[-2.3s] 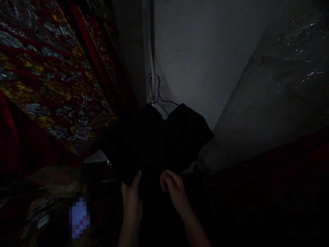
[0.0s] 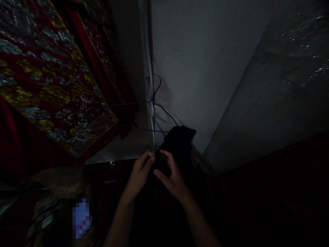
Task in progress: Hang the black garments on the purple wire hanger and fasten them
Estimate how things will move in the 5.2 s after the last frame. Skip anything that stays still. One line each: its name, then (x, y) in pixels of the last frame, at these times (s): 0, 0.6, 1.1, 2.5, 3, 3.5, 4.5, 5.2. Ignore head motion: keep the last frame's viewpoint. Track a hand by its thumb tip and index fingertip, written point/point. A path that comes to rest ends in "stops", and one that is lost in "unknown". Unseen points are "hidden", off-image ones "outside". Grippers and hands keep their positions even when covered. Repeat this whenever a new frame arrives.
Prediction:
black short-sleeved garment: (167, 185) (167, 191) (151, 184) (163, 175) (158, 174) (167, 184) (119, 185) (155, 167)
purple wire hanger: (154, 104) (154, 104) (154, 104) (157, 102) (154, 103) (140, 113) (81, 136) (148, 94)
left hand: (155, 157)/(156, 161) (161, 176)/(161, 180) (126, 161)/(126, 165) (126, 114)/(123, 118) (133, 125)/(133, 124) (145, 112)/(152, 114) (84, 142)/(91, 145) (145, 96)/(147, 100)
right hand: (155, 171)/(160, 152) (185, 131)/(178, 130) (172, 127)/(179, 134) unknown

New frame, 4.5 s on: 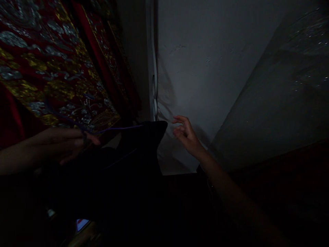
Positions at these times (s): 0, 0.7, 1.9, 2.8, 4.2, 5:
black short-sleeved garment: (121, 182) (157, 165) (149, 163) (147, 163) (153, 161) (142, 173)
purple wire hanger: (85, 132) (152, 91) (153, 100) stops
left hand: (87, 138)/(94, 141) (149, 93)/(151, 98) (157, 171)/(151, 162) (154, 174)/(154, 172) (154, 161)/(154, 155) unknown
right hand: (172, 130)/(173, 119) (207, 111)/(206, 106) (159, 175)/(159, 174) (154, 166)/(154, 174) (156, 115)/(158, 121) (152, 156)/(157, 161)

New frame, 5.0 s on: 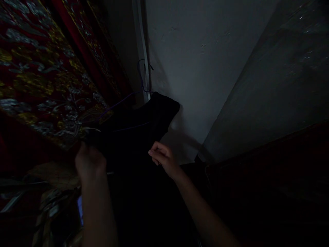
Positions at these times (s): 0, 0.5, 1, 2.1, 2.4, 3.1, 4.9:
black short-sleeved garment: (139, 168) (157, 189) (162, 181) (153, 168) (155, 160) (157, 159) (151, 152)
purple wire hanger: (143, 91) (143, 91) (143, 91) (145, 91) (153, 90) stops
right hand: (148, 151)/(153, 156) (159, 164)/(161, 153) (179, 124)/(168, 114) (180, 110)/(179, 99) (188, 102)/(187, 108) (205, 96)/(184, 104) (180, 116)/(179, 93)

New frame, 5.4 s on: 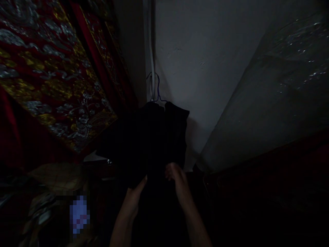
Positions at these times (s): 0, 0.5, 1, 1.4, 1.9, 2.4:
left hand: (146, 174)/(143, 171) (138, 182)/(134, 176) (158, 178)/(159, 179) (162, 175)/(163, 177) (159, 118)/(163, 118) unknown
right hand: (173, 162)/(169, 167) (162, 163)/(161, 170) (158, 174)/(157, 182) (162, 119)/(161, 125) (164, 127)/(164, 135) (159, 164)/(158, 175)

